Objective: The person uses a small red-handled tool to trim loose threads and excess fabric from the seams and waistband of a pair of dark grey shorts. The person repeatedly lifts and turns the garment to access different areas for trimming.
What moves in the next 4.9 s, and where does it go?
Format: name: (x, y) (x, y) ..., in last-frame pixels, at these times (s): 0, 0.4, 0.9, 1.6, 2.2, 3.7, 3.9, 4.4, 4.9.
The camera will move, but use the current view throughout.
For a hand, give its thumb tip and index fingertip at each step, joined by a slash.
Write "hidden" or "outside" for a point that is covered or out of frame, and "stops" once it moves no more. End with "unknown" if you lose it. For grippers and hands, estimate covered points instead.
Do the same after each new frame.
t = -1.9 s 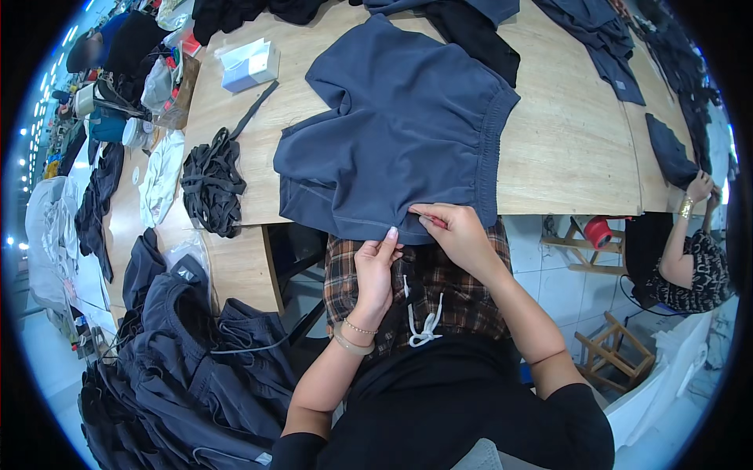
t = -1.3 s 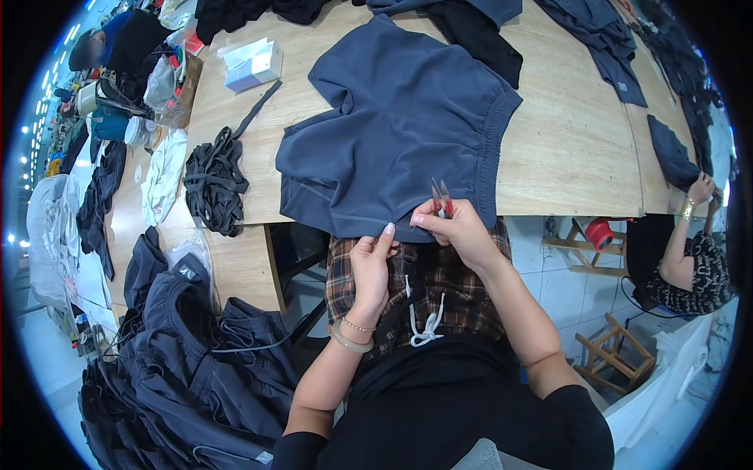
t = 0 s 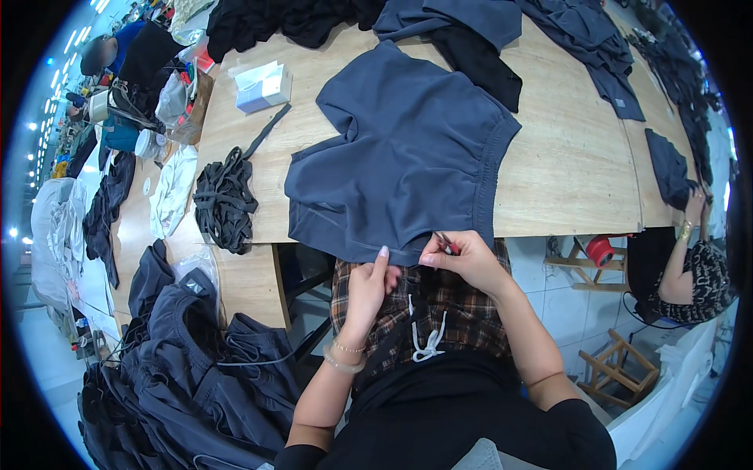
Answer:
dark grey shorts: (404, 159) (403, 160) (402, 160) (405, 159) (432, 163) (450, 149) stops
red-handled thread snips: (448, 244) (436, 280) (413, 267) (518, 205) (558, 181) (485, 196) (471, 206) (486, 186) (517, 173)
left hand: (388, 251)/(396, 274) (403, 261)/(409, 265) (398, 270)/(404, 272) (309, 216)/(302, 217) (316, 239)/(335, 240) (433, 184)/(429, 180) (438, 192)/(436, 195) (426, 196)/(429, 193) (355, 225)/(355, 228)
right hand: (423, 258)/(425, 262) (421, 294)/(425, 293) (409, 258)/(422, 285) (505, 202)/(514, 219) (551, 180)/(554, 181) (453, 197)/(466, 191) (442, 206)/(447, 196) (473, 201)/(462, 200) (494, 181)/(497, 175)

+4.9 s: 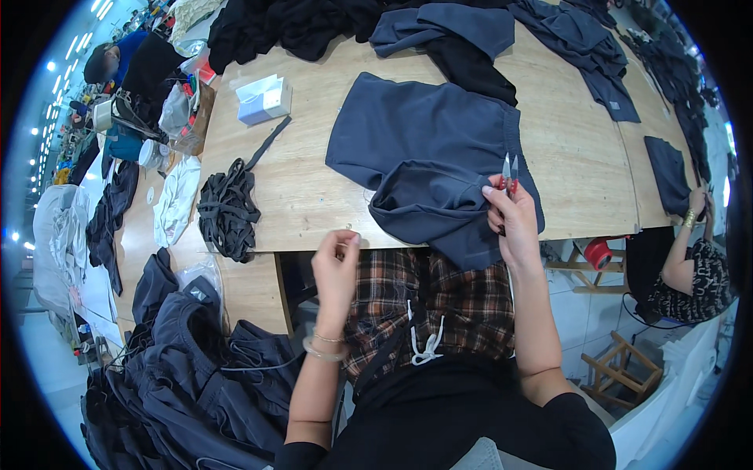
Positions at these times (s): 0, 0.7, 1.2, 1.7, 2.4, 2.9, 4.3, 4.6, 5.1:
dark grey shorts: (440, 160) (438, 181) (443, 189) (442, 186) (436, 181) (434, 179) (427, 175) stops
red-handled thread snips: (509, 180) (469, 264) (462, 241) (436, 254) (449, 237) (436, 240) (399, 235) (399, 236) (419, 212)
left hand: (354, 234)/(355, 237) (390, 253)/(382, 234) (392, 251)/(400, 248) (388, 246)/(405, 249) (376, 236)/(394, 232) (374, 243)/(388, 239) (362, 231)/(368, 232) (362, 230)/(368, 232) (372, 241)/(374, 226)
right hand: (487, 188)/(490, 183) (452, 272)/(458, 272) (436, 257)/(445, 256) (419, 251)/(420, 232) (415, 240)/(414, 230) (409, 248)/(412, 227) (398, 245)/(407, 226) (396, 246)/(404, 227) (412, 223)/(417, 210)

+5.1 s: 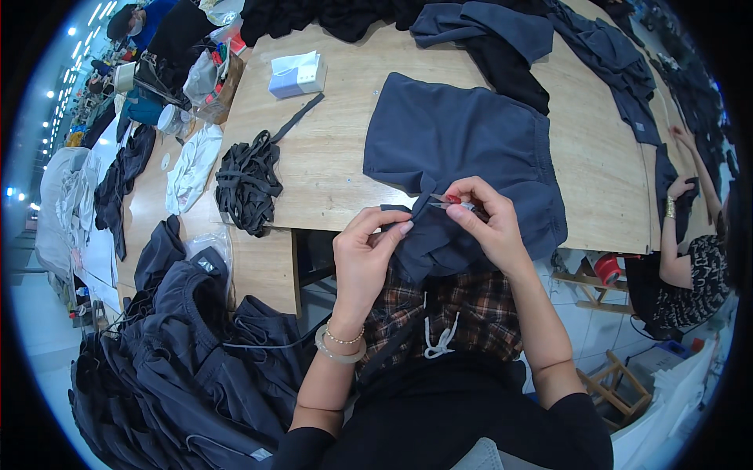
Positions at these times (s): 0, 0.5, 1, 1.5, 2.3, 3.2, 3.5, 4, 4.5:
dark grey shorts: (464, 167) (464, 167) (464, 169) (470, 170) (476, 175) (473, 174) (470, 178) stops
red-handled thread snips: (454, 203) (431, 220) (453, 227) (453, 231) (493, 194) (476, 218) (481, 205) (478, 234) (473, 240)
left hand: (402, 226)/(405, 212) (391, 213)/(396, 216) (393, 219)/(394, 191) (424, 217)/(421, 194) (428, 220)/(428, 217) (450, 233)/(449, 219) (441, 223)/(439, 225) (450, 225)/(449, 229) (450, 231)/(452, 233)
right hand: (446, 213)/(451, 200) (425, 229)/(437, 214) (417, 236)/(440, 214) (421, 235)/(448, 221) (477, 215)/(479, 208) (452, 219)/(458, 214) (476, 212)/(480, 211) (471, 238)/(478, 233) (463, 243)/(469, 242)

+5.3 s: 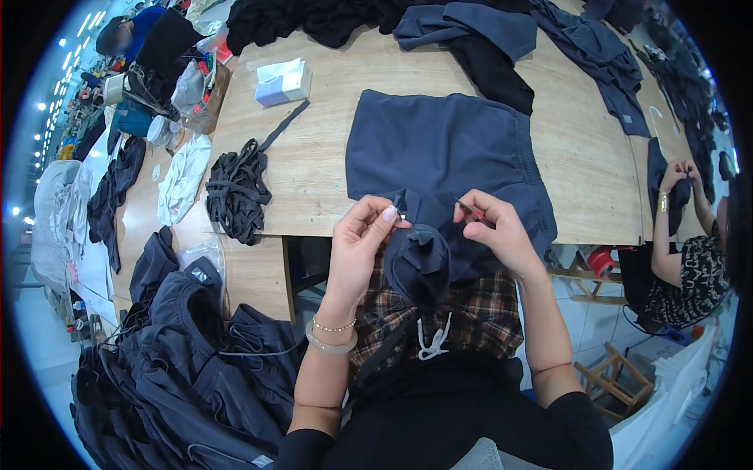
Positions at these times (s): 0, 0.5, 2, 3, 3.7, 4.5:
dark grey shorts: (452, 180) (449, 180) (446, 164) (393, 137) (484, 160) (416, 151)
red-handled thread snips: (473, 213) (443, 222) (552, 204) (561, 164) (726, 197) (551, 191)
left hand: (395, 211)/(401, 214) (331, 214)/(324, 190) (345, 166)/(358, 157) (244, 138)/(255, 131) (133, 159)/(147, 148) (327, 237)/(324, 237)
right hand: (447, 231)/(447, 219) (418, 238)/(425, 228) (532, 208)/(545, 213) (541, 165)/(539, 170) (713, 175)/(711, 169) (537, 187)/(532, 188)

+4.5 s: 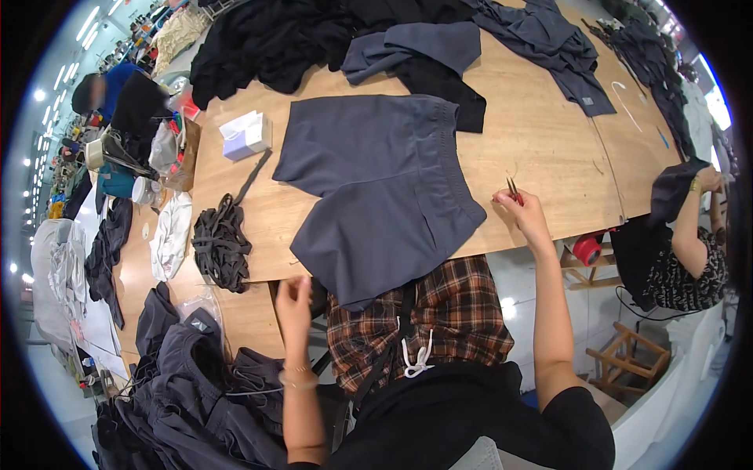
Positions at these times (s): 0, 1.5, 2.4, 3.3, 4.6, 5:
red-handled thread snips: (515, 194) (443, 193) (435, 190) (457, 183) (464, 196) (451, 201)
left hand: (307, 276)/(305, 277) (413, 196)/(411, 190) (411, 190)/(410, 185) (417, 196)/(414, 199) (426, 203)/(421, 204) (423, 202)/(420, 203)
right hand: (500, 193)/(496, 195) (443, 198)/(452, 189) (435, 194)/(443, 186) (456, 190)/(459, 186) (461, 203)/(468, 194) (450, 206)/(455, 197)

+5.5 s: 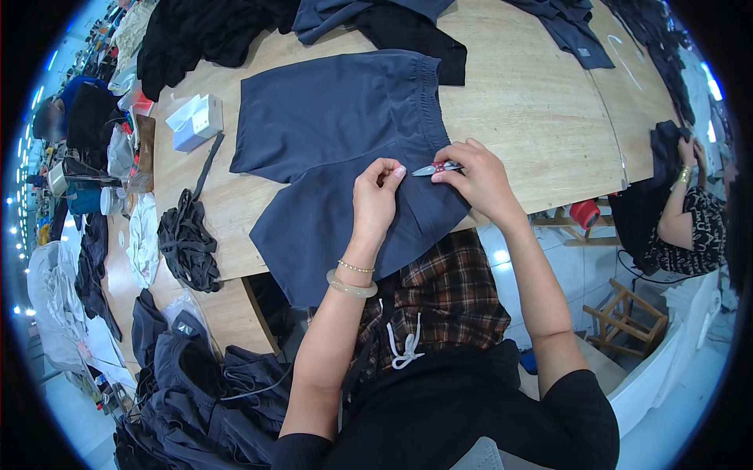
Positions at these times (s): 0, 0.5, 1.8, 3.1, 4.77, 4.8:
left hand: (402, 168)/(401, 172) (406, 175)/(405, 184) (415, 196)/(400, 182) (415, 197)/(401, 184) (406, 184)/(402, 181) (409, 185)/(405, 183)

